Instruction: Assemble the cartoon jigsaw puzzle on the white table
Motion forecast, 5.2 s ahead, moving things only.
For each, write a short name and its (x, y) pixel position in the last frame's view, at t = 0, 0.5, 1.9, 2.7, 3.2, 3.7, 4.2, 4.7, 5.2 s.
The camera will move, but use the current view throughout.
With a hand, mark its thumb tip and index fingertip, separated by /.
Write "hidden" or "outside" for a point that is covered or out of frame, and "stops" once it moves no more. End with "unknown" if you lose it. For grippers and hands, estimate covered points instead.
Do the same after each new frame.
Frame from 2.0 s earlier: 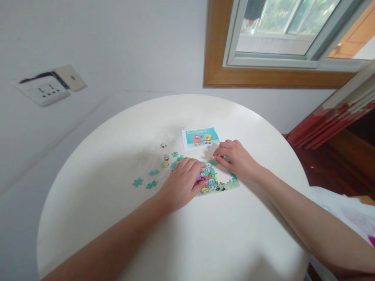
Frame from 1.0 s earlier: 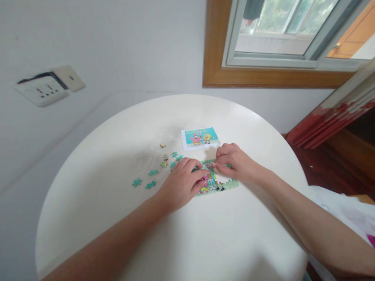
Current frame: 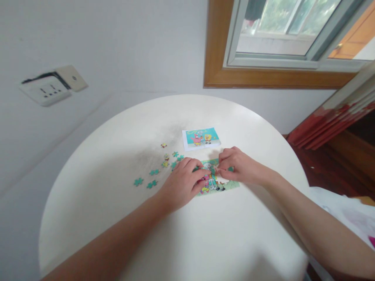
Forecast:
teal puzzle piece: (152, 184) (152, 184) (152, 184) (152, 184) (156, 188) (172, 179) (190, 185) stops
left hand: (207, 181)/(210, 175) (204, 179)/(207, 172) (141, 180)/(148, 175) (149, 187)/(156, 186) (152, 189)/(153, 189) (164, 187)/(167, 185) (191, 178)/(193, 177) (194, 181)/(194, 184) (191, 179)/(193, 177)
right hand: (218, 173)/(226, 178) (219, 163)/(220, 170) (215, 163)/(215, 170) (170, 187)/(164, 180) (167, 184)/(163, 182) (178, 177)/(177, 182) (205, 180)/(201, 184) (207, 190)/(201, 193) (206, 189)/(201, 192)

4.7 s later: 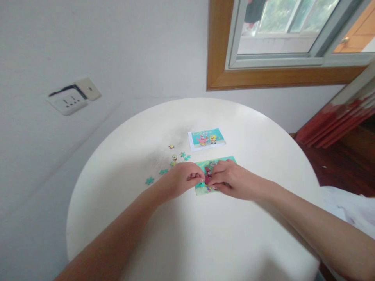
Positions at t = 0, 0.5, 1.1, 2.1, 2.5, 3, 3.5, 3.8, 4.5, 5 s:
teal puzzle piece with yellow and black detail: (183, 170) (183, 170) (183, 170) (183, 170) (183, 170) (182, 171) (181, 171) (187, 163) (219, 165) (227, 162)
left hand: (202, 179)/(202, 182) (199, 177)/(201, 175) (168, 162)/(170, 161) (159, 169)/(163, 169) (166, 170)/(170, 171) (170, 173)/(176, 172) (172, 174)/(173, 176) (185, 172)/(183, 169) (217, 174)/(215, 171) (219, 180)/(222, 178)
right hand: (214, 187)/(209, 190) (213, 186)/(208, 189) (214, 183)/(205, 185) (189, 172)/(187, 169) (188, 169)/(185, 171) (184, 173)/(183, 171) (185, 173)/(181, 171) (190, 164)/(190, 170) (221, 163)/(222, 168) (228, 162)/(233, 168)

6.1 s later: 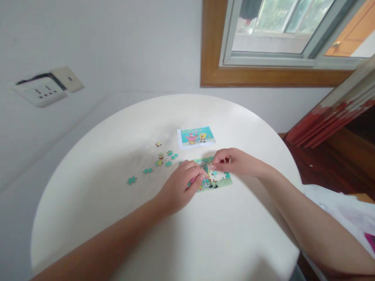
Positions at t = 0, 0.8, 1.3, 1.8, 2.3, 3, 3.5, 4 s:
teal puzzle piece with yellow and black detail: (213, 172) (214, 171) (215, 173) (219, 174) stops
left hand: (204, 176)/(208, 181) (211, 194)/(217, 188) stops
right hand: (211, 169)/(216, 173) (215, 173)/(217, 175) (216, 174)/(219, 172) (223, 173)/(219, 174) (228, 167)/(218, 170) (225, 171)/(222, 179) (226, 175)/(222, 183) (224, 174)/(224, 183)

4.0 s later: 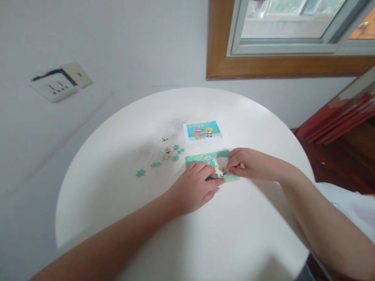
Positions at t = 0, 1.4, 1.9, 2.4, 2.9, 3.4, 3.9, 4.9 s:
yellow puzzle piece with dark markings: (165, 139) (165, 139) (165, 140) (165, 142) (167, 141) (216, 161) (218, 169) (220, 170)
left hand: (217, 190)/(224, 183) (149, 147)/(156, 145) (152, 147)/(156, 144) (161, 146)/(162, 141) (164, 144)/(163, 144) (200, 175)/(205, 174) (205, 185)/(216, 183) (206, 184)/(218, 185)
right hand: (231, 169)/(231, 178) (183, 143)/(176, 145) (167, 140)/(164, 139) (170, 142)/(166, 142) (172, 142)/(169, 145) (215, 161)/(215, 163) (219, 167)/(219, 171) (225, 168)/(226, 172)

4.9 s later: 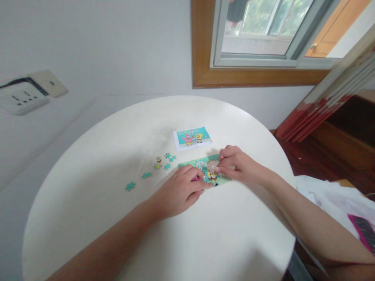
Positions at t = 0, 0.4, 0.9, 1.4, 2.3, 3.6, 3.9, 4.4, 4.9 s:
teal puzzle piece: (168, 155) (168, 155) (168, 155) (168, 155) (167, 155) (190, 161) (220, 163) (219, 169) (219, 171)
left hand: (201, 189)/(212, 189) (201, 189)/(212, 189) (201, 190)/(212, 189) (199, 186)/(208, 187) (149, 151)/(157, 147) (181, 165)/(186, 166) (204, 188)/(214, 179) (213, 196)/(219, 184) (213, 195)/(220, 184)
right hand: (218, 172)/(219, 175) (216, 176)/(217, 179) (217, 172)/(220, 177) (216, 169)/(217, 175) (170, 157)/(166, 154) (193, 162)/(187, 161) (220, 163)/(217, 164) (224, 167)/(218, 170) (222, 169)/(217, 171)

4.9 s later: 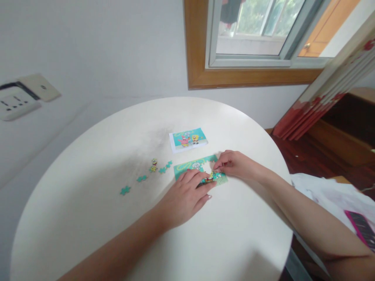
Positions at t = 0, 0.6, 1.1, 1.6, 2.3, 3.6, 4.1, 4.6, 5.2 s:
right hand: (218, 170)/(214, 172) (222, 174)/(216, 172) (222, 174)/(216, 171) (221, 174)/(217, 170) (221, 170)/(221, 169) (221, 172)/(219, 173) (224, 172)/(217, 171) (224, 175)/(218, 173) (224, 174)/(218, 173)

